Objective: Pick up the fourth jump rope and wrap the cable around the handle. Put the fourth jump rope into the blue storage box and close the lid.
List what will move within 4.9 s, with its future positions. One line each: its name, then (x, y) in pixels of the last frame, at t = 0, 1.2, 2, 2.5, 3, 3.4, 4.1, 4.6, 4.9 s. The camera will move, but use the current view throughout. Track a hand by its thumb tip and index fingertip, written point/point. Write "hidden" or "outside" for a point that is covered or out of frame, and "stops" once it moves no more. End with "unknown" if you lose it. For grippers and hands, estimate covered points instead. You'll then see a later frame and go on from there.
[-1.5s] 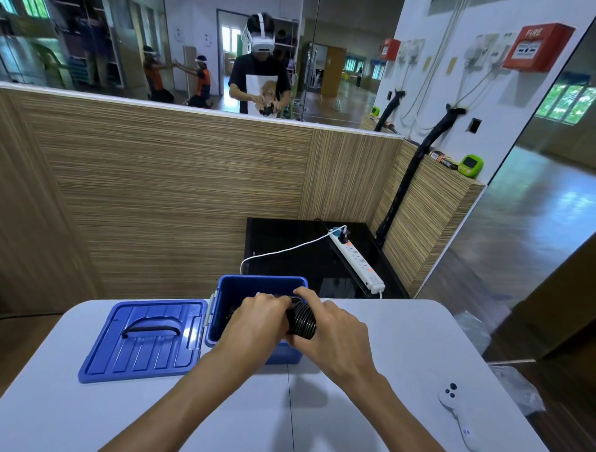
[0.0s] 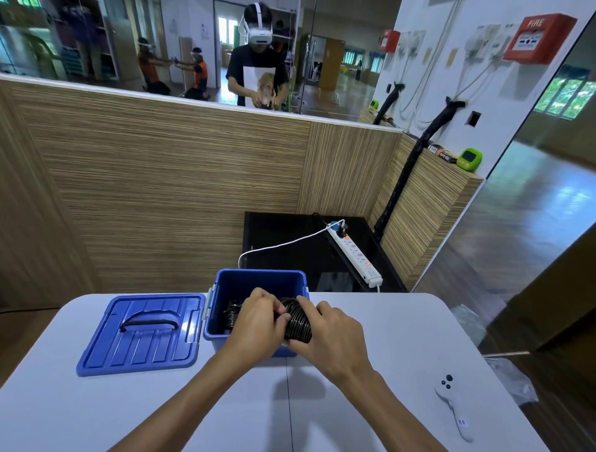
black coiled jump rope: (295, 320) (270, 319) (270, 319) (270, 319) (270, 319) hidden hidden hidden hidden
blue box lid with black handle: (144, 332) (144, 332) (144, 332) (145, 326) (133, 296) (250, 293) (261, 300) stops
left hand: (289, 307)/(285, 310) (253, 334)/(242, 300) (146, 320)/(134, 309) (133, 322)/(132, 309) (112, 293)/(116, 276) (232, 284)/(235, 269) (257, 294)/(239, 271) (247, 287)/(233, 271) (223, 283)/(209, 293)
right hand: (280, 341)/(298, 305) (270, 324)/(293, 291) (150, 318)/(166, 285) (163, 317)/(180, 303) (161, 288)/(170, 267) (275, 284)/(279, 264) (272, 296)/(289, 271) (272, 298)/(282, 277) (273, 298)/(283, 279)

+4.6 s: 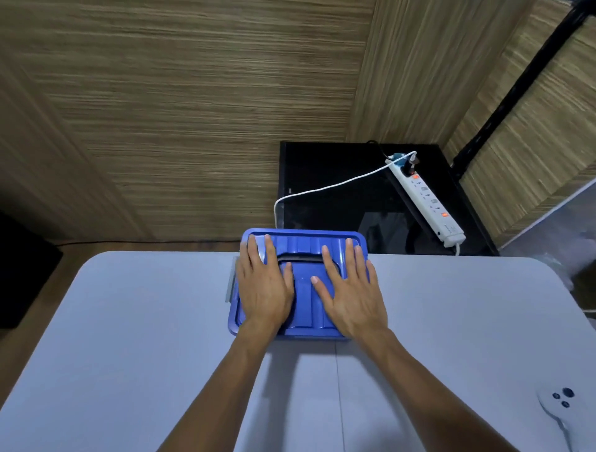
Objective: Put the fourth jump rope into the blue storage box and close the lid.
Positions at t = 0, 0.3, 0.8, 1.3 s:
left hand: (284, 260)/(263, 237) (251, 254)/(237, 261) (293, 274)/(257, 245) (288, 275)/(266, 245)
right hand: (318, 278)/(331, 246) (319, 278)/(332, 248) (316, 276)/(333, 244) (347, 262)/(357, 286)

